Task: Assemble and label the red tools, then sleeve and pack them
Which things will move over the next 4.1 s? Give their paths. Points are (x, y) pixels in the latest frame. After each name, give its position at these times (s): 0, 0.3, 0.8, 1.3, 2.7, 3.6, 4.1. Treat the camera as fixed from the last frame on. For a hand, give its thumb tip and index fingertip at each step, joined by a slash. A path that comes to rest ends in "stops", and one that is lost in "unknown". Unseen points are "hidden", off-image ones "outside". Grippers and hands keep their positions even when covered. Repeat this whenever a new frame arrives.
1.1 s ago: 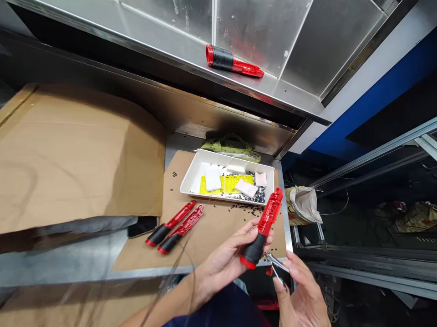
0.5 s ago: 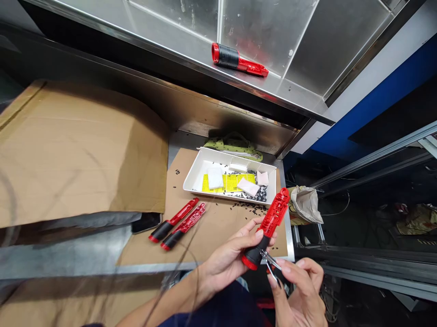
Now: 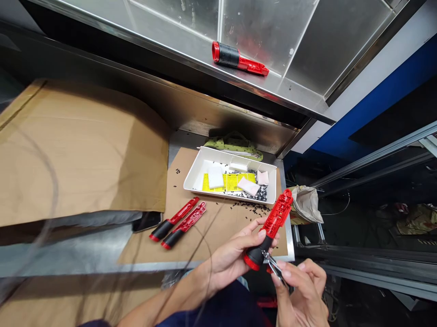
metal nail clippers: (274, 265) (277, 266) (276, 267) (277, 268) (278, 268) (288, 272) (289, 272)
right hand: (277, 275)/(281, 281) (279, 276)/(285, 278) (279, 274)/(282, 279) (277, 275)/(281, 277) (276, 275)/(281, 279) (285, 282)/(293, 288) (288, 281)/(296, 287)

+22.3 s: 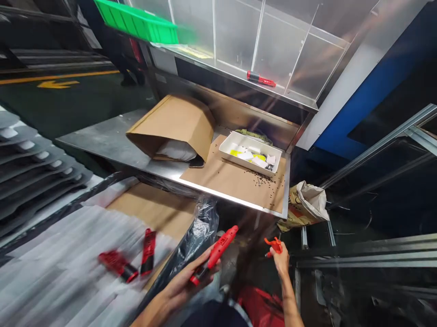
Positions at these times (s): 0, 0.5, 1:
orange-handled cutters: (274, 246) (270, 237) (265, 223)

